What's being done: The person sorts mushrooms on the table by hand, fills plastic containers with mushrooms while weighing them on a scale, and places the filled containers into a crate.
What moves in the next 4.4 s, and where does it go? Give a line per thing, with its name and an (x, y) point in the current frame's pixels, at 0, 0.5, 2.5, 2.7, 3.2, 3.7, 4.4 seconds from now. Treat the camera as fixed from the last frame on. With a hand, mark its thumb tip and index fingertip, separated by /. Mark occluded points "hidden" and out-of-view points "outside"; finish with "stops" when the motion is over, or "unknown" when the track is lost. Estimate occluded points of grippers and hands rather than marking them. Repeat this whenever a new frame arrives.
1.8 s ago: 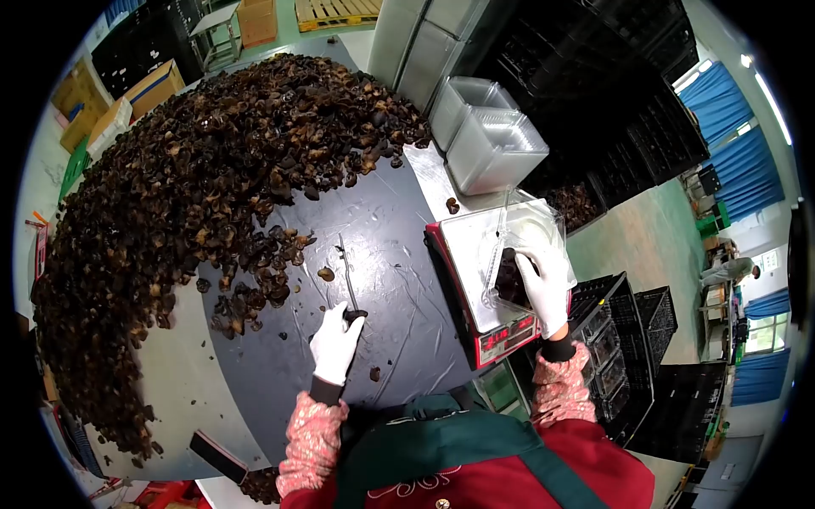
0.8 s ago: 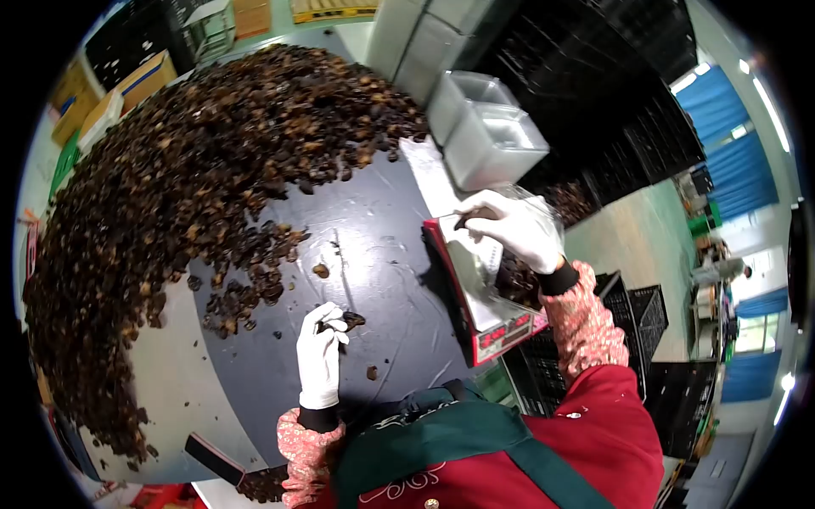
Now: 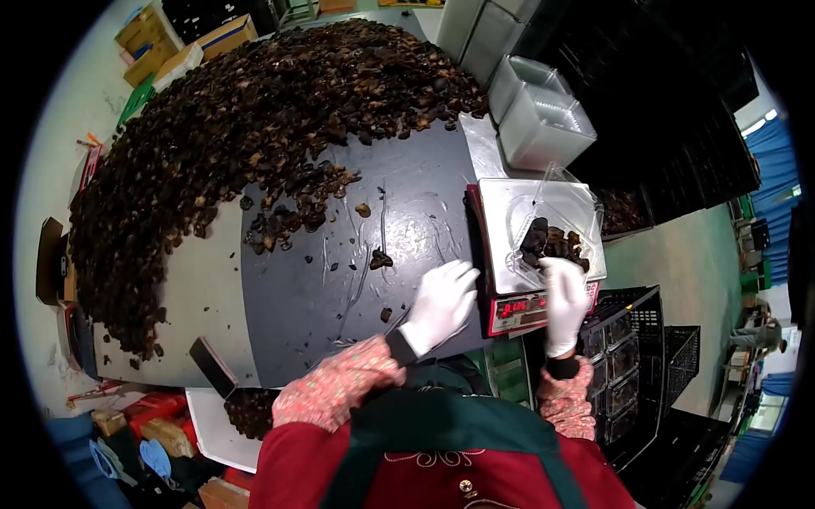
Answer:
handful of dark mushrooms: hidden hidden (277, 219) (277, 219) (279, 200) (371, 240) (358, 238)
left hand: (474, 296)/(478, 271) (357, 315)/(365, 302) (232, 428)/(236, 421) (201, 386)/(196, 384) (280, 209)/(269, 191) (354, 295)/(353, 282) (334, 286)/(334, 272)
right hand: (550, 270)/(548, 262) (369, 267)/(366, 256) (289, 218)/(286, 200) (294, 183)/(294, 151) (287, 204)/(279, 188) (379, 269)/(372, 233) (348, 216)/(349, 207)

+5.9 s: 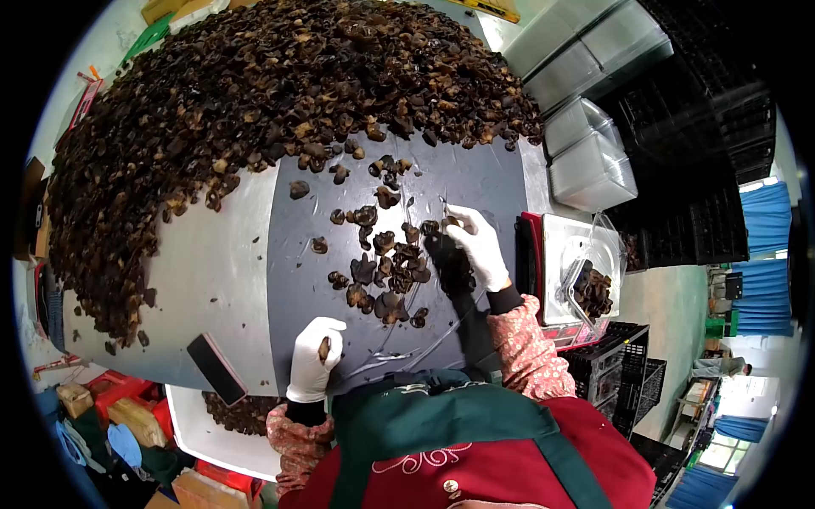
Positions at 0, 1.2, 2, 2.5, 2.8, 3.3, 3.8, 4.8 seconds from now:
handful of dark mushrooms: (442, 246) (458, 285) (475, 286) (502, 285) (468, 289) (422, 309) (378, 314) (584, 290)
left hand: (331, 331)/(339, 333) (374, 300)/(363, 287) (437, 313)/(431, 310) (453, 304)/(456, 289) (402, 303)/(404, 297) (355, 319)/(351, 309) (370, 312)/(365, 310) (599, 281)/(591, 279)
right hand: (451, 229)/(449, 219) (476, 282)/(474, 261) (503, 268)/(487, 257) (522, 273)/(511, 271) (469, 296)/(476, 280) (426, 319)/(423, 296) (389, 325)/(386, 304) (620, 304)/(627, 290)

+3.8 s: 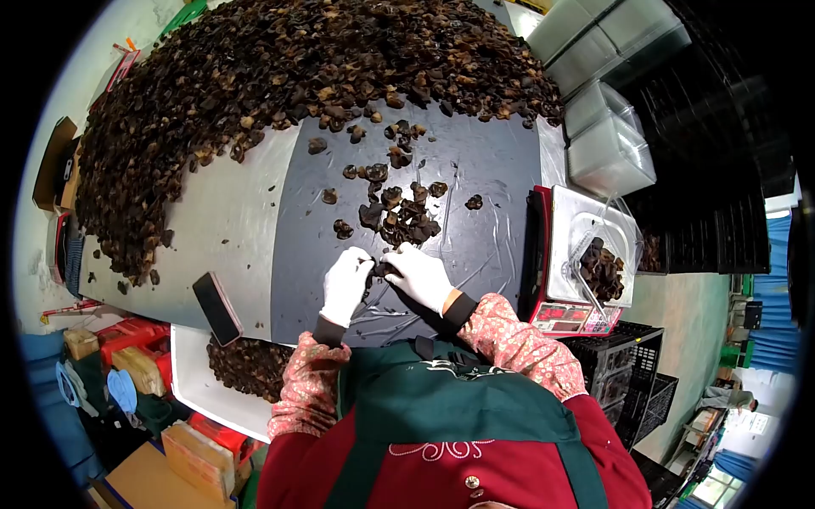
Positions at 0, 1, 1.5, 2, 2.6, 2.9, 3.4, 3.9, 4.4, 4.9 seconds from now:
handful of dark mushrooms: (379, 270) (592, 267) (598, 271) stops
small clump of mushrooms: hidden hidden hidden (645, 322) (473, 275) (462, 258) (470, 257) stops
left hand: (369, 262)/(364, 260) (605, 250)/(598, 249) (605, 253)/(612, 242) (510, 249)/(517, 252) (451, 282)/(457, 266) (428, 263)/(446, 247) (481, 280)/(499, 280) (503, 278)/(513, 281) (570, 267)/(570, 247) (588, 279)/(587, 250)
right hand: (386, 278)/(385, 256) (630, 285)/(639, 272) (649, 279)/(650, 270) (662, 321)/(656, 304) (484, 265)/(480, 250) (467, 269)/(472, 244) (597, 285)/(606, 276) (656, 312)/(650, 304) (649, 275)/(649, 271) (666, 270)/(659, 257)

